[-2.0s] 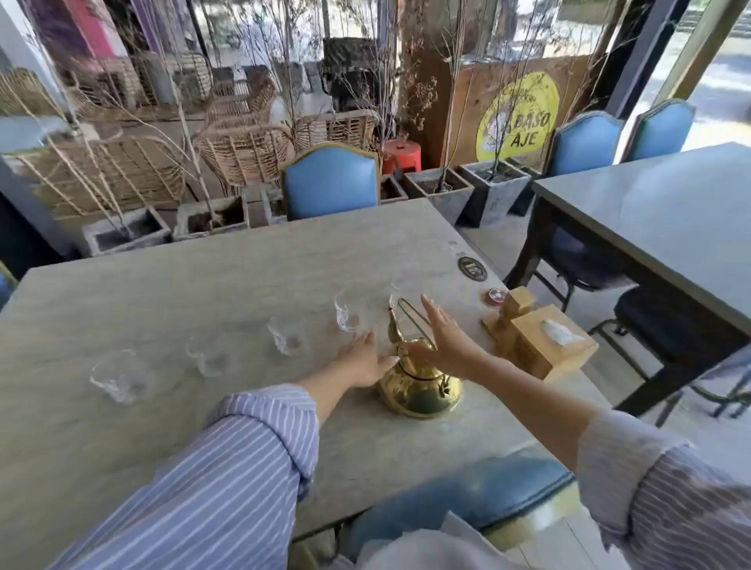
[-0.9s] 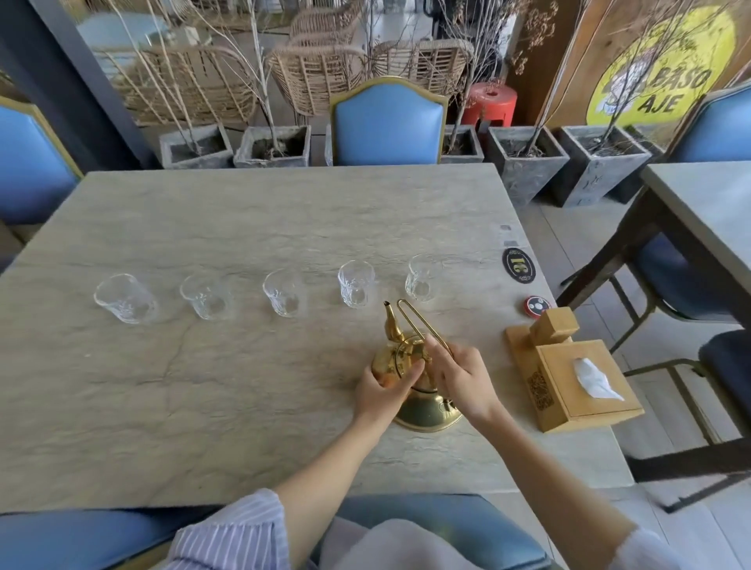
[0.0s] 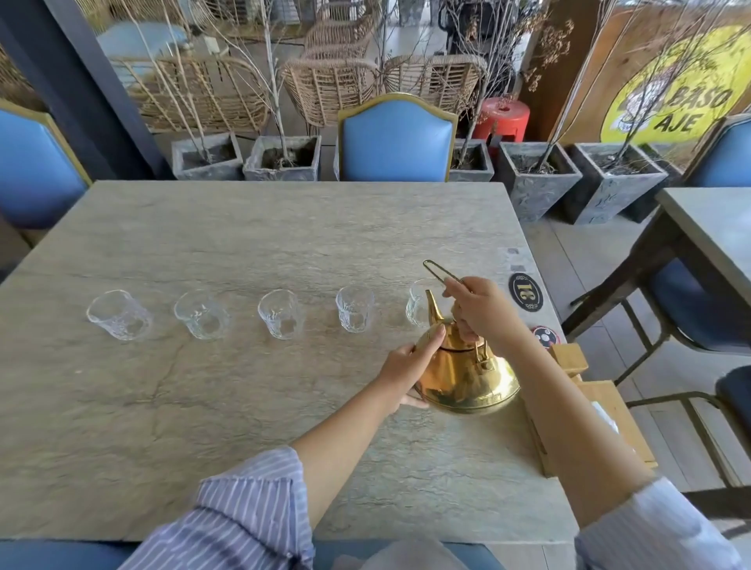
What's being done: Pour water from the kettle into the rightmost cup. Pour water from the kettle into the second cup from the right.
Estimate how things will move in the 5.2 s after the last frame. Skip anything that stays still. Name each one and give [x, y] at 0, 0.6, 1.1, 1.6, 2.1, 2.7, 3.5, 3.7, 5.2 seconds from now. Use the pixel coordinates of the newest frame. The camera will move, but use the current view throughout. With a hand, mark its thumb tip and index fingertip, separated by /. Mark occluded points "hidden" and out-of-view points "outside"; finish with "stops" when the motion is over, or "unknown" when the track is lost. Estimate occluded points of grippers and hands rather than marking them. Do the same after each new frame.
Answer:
golden kettle: [464, 368] [479, 352] [497, 347] [511, 344] [517, 341] [483, 353] [426, 356] [410, 361] [433, 340]
left hand: [448, 326]/[434, 349] [461, 313]/[457, 355] [476, 306]/[474, 351] [488, 303]/[489, 347] [492, 304]/[494, 351] [466, 315]/[463, 351] [411, 323]/[396, 343] [395, 325]/[385, 350] [406, 304]/[420, 342]
right hand: [447, 280]/[448, 304] [442, 253]/[454, 282] [451, 238]/[469, 268] [462, 227]/[482, 257] [463, 221]/[486, 250] [457, 248]/[476, 279] [398, 269]/[404, 280] [377, 273]/[384, 288] [362, 231]/[393, 246]

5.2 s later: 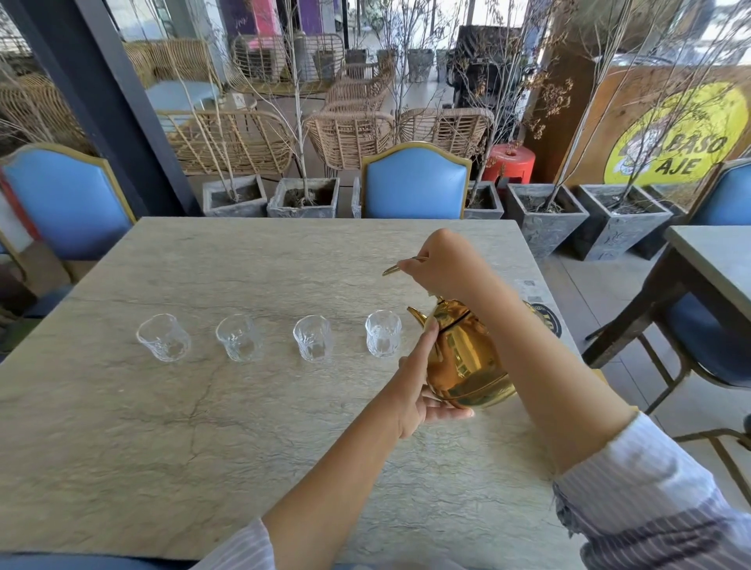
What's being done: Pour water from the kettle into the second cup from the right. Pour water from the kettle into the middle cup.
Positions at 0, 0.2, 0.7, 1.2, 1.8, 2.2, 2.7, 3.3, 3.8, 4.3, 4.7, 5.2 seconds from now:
golden kettle: [469, 356] [472, 353] [474, 349] [458, 362] [434, 379] [403, 374] [368, 369] [367, 362] [377, 350] [380, 337] [385, 330] [378, 350]
left hand: [442, 324]/[453, 361] [443, 320]/[455, 355] [443, 318]/[456, 355] [436, 332]/[438, 367] [422, 349]/[405, 372] [387, 349]/[369, 373] [345, 344]/[345, 374] [342, 337]/[355, 367] [344, 324]/[364, 355] [345, 312]/[370, 344] [346, 309]/[372, 338] [348, 325]/[368, 354]
right hand: [402, 260]/[430, 273] [402, 255]/[433, 268] [399, 249]/[430, 264] [397, 272]/[418, 291] [404, 299]/[410, 309] [368, 294]/[370, 299] [311, 291]/[328, 307] [304, 291]/[321, 296] [300, 276]/[323, 281] [301, 261]/[326, 265] [299, 251]/[327, 255] [307, 273]/[332, 285]

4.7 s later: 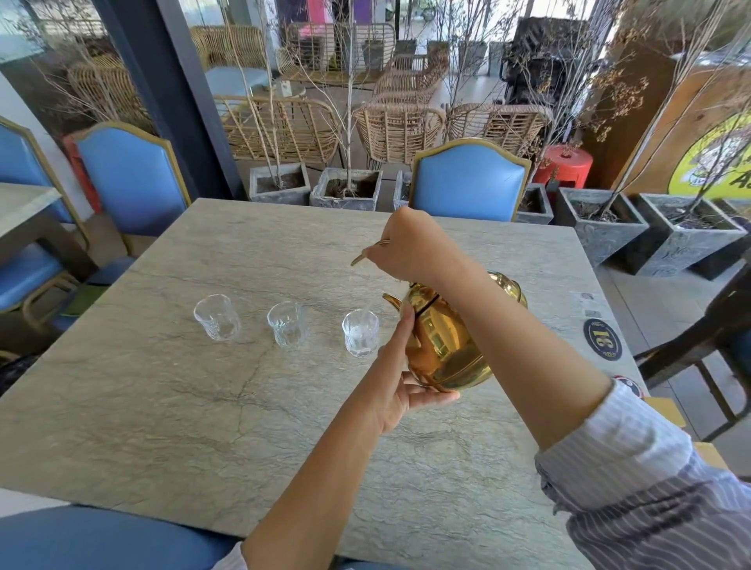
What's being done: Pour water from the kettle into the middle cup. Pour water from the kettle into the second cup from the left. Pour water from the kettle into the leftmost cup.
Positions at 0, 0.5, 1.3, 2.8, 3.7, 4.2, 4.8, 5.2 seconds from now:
golden kettle: [454, 336] [441, 355] [394, 370] [311, 341] [298, 317] [299, 319] [294, 355] [266, 363]
left hand: [414, 310]/[437, 342] [414, 327]/[426, 357] [383, 341]/[363, 362] [291, 317]/[309, 346] [267, 295]/[304, 326] [270, 293]/[305, 324] [278, 328]/[292, 350] [256, 335]/[265, 355]
right hand: [370, 247]/[402, 254] [374, 269]/[396, 284] [364, 287]/[381, 307] [246, 263]/[263, 271] [225, 234]/[238, 238] [227, 233]/[240, 238] [247, 269]/[268, 283] [238, 286]/[243, 299]

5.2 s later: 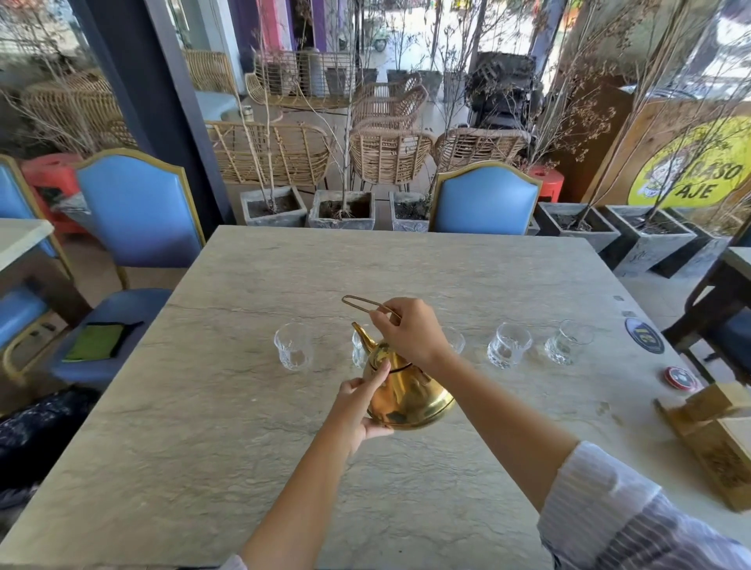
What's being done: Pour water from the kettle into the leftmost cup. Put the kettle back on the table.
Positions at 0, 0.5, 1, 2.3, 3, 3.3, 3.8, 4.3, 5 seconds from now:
golden kettle: [405, 385] [361, 367] [354, 356] [373, 320] [377, 313] [374, 320] [367, 349] [411, 389] [562, 444]
left hand: [397, 358]/[377, 379] [345, 338]/[339, 362] [327, 337]/[342, 361] [341, 310]/[361, 335] [344, 306]/[364, 329] [343, 313]/[363, 333] [343, 329]/[345, 351] [403, 373]/[352, 380] [581, 430]/[503, 427]
right hand: [374, 311]/[376, 324] [302, 293]/[314, 303] [284, 299]/[303, 305] [280, 271]/[299, 260] [283, 265]/[302, 256] [283, 269]/[305, 263] [299, 283]/[311, 291] [388, 324]/[408, 342] [580, 390]/[593, 411]

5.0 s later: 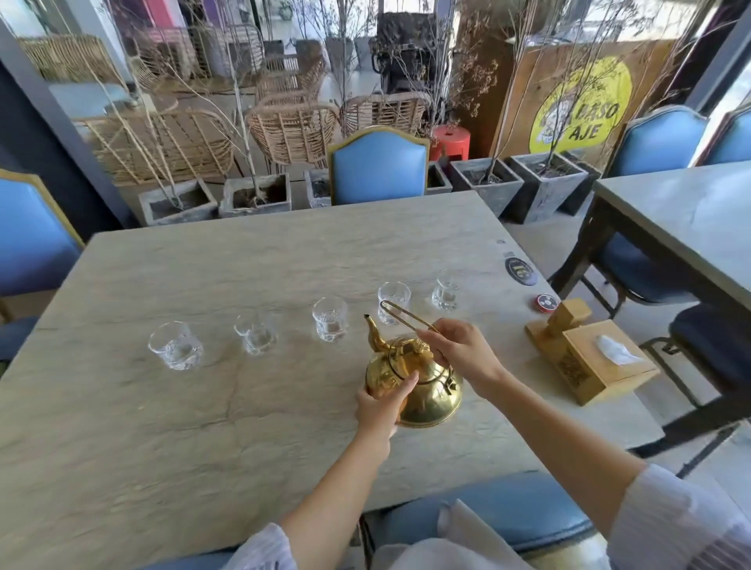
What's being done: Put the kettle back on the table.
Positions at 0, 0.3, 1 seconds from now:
golden kettle: [413, 382] [457, 379] [477, 376]
left hand: [422, 367]/[381, 379] [463, 370]/[417, 386] [481, 372]/[436, 381]
right hand: [417, 331]/[429, 347] [460, 333]/[473, 349] [482, 334]/[491, 351]

